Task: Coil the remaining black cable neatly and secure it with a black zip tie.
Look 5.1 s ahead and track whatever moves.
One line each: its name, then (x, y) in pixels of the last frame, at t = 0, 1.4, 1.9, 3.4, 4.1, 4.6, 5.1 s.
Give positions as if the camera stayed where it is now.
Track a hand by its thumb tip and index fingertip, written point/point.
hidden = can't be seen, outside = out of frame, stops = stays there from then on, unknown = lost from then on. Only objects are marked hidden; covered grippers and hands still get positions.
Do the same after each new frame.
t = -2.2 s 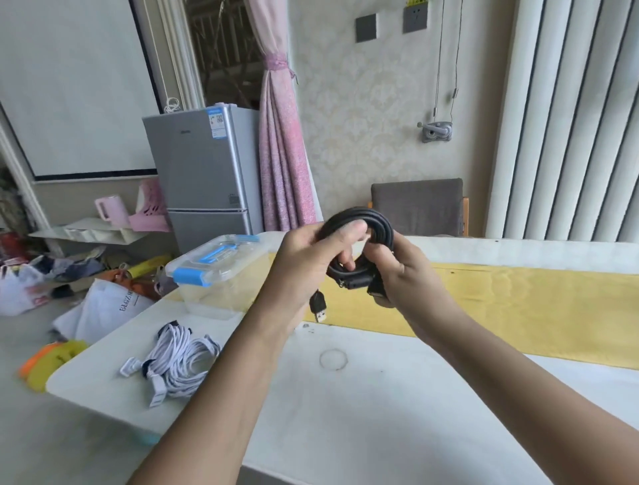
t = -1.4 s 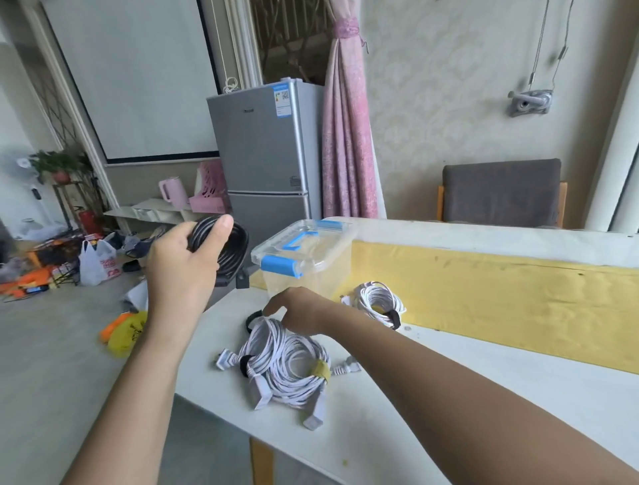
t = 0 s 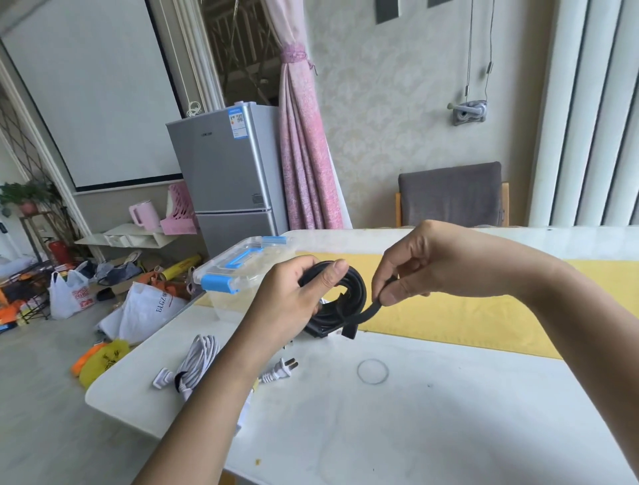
coiled black USB cable: (334, 298) (344, 284) (354, 290) (361, 283) (385, 288) (382, 283) (380, 279)
black cable tie strap: (367, 312) (347, 251) (361, 261) (368, 259) (383, 267) (386, 260) (388, 256)
left hand: (344, 261)/(333, 284) (340, 240)/(356, 242) (347, 255)/(354, 251) (362, 252)/(362, 246) (367, 234)/(378, 252) (345, 227)/(359, 249) (288, 259)/(285, 249)
right hand: (377, 305)/(373, 303) (351, 263)/(365, 261) (356, 264)/(373, 261) (368, 248)/(367, 242) (389, 229)/(407, 278) (378, 228)/(379, 280) (374, 267)/(370, 275)

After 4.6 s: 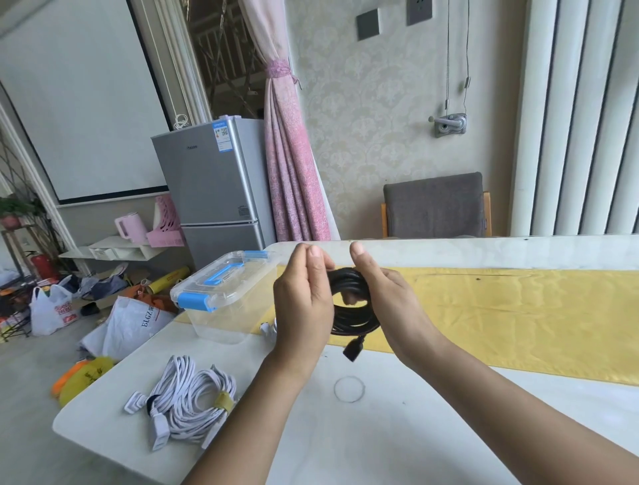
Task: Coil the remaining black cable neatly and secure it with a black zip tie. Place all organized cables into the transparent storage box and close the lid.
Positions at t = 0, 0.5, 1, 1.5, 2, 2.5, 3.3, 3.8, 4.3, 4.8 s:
coiled black USB cable: (349, 302) (352, 296) (354, 306) (332, 278) (339, 283) (336, 284) (339, 280) (269, 223) (229, 259) (237, 279)
black cable tie strap: (356, 278) (360, 272) (344, 285) hidden hidden hidden hidden hidden hidden hidden
clear box lid with blue handle: (226, 275) (226, 275) (226, 275) (226, 275) (226, 275) (226, 275) (225, 231) (175, 255) (153, 259) (164, 257)
left hand: (312, 246)/(328, 268) (264, 275)/(262, 266) (217, 320)/(209, 300) (211, 325)/(186, 316) (263, 264)/(265, 263) (286, 254)/(280, 254) (238, 245)/(231, 244) (177, 267)/(170, 265) (173, 271)/(166, 271) (185, 271)/(179, 270)
right hand: (345, 247)/(346, 299) (347, 284)/(343, 292) (359, 284)/(345, 302) (341, 264)/(329, 267) (343, 268)/(330, 276) (339, 268)/(328, 276) (346, 264)/(333, 268) (277, 219)/(268, 220) (244, 253)/(233, 256) (249, 272)/(240, 277)

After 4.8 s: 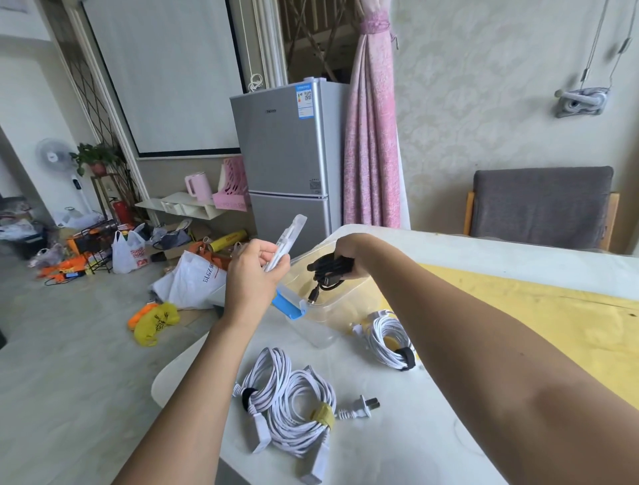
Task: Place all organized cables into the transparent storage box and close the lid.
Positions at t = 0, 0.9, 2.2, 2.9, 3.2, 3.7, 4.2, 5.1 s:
coiled black USB cable: (330, 270) (348, 285) (349, 306) stops
clear box lid with blue handle: (282, 248) (270, 269) (273, 266) (273, 266) (279, 267) (253, 270) (235, 274) (230, 280)
small white cable coil with black tie: (388, 341) (388, 341) (388, 341) (388, 330) (380, 237) (320, 273) (324, 310) (324, 310)
bunch of white extension cords with yellow and black ties: (288, 403) (288, 403) (288, 403) (288, 403) (288, 403) (288, 403) (288, 403) (301, 410)
left hand: (283, 257)/(277, 254) (307, 273)/(296, 265) (302, 286)/(288, 268) (302, 283)/(288, 266) (297, 274)/(280, 263) (272, 272)/(258, 266) (254, 276)/(244, 279) (248, 277)/(242, 279)
right hand: (345, 264)/(337, 270) (363, 262)/(368, 264) (369, 282)/(393, 280) (386, 337)/(393, 325) (384, 237)/(366, 241) (320, 283)/(330, 276) (307, 282)/(317, 271) (311, 376)/(294, 361)

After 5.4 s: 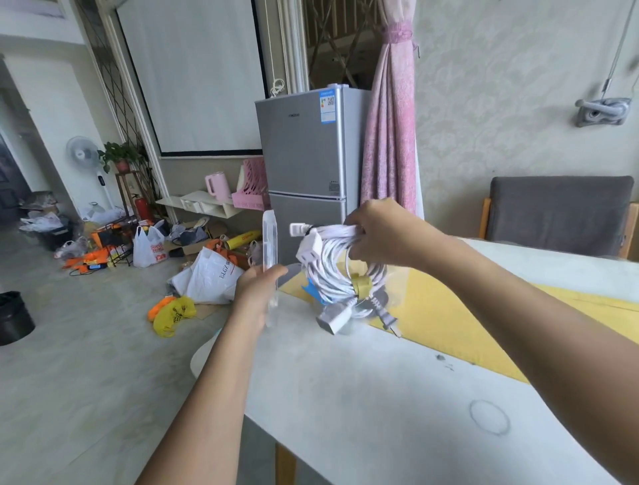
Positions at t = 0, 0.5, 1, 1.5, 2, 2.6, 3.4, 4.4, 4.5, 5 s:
clear box lid with blue handle: (270, 262) (291, 264) (293, 267) (301, 268) (303, 254) (357, 252) (355, 260) stops
bunch of white extension cords with yellow and black ties: (339, 268) (358, 250) (353, 272) (353, 273) (356, 277) (386, 265) (386, 265) (386, 265) (386, 265) (381, 270)
left hand: (284, 266)/(280, 270) (310, 276)/(299, 279) (312, 277)/(300, 281) (318, 282)/(306, 284) (321, 272)/(305, 272) (381, 258)/(370, 242) (370, 260)/(355, 246) (327, 274)/(330, 238) (325, 278)/(344, 245) (367, 289)/(362, 269)
right hand: (362, 247)/(369, 243) (378, 245)/(378, 247) (369, 268)/(377, 256) (362, 261)/(370, 270) (330, 265)/(353, 264) (422, 217)/(407, 229) (397, 251)/(393, 256) (404, 251)/(396, 240) (405, 250)/(396, 240) (411, 254)/(399, 260)

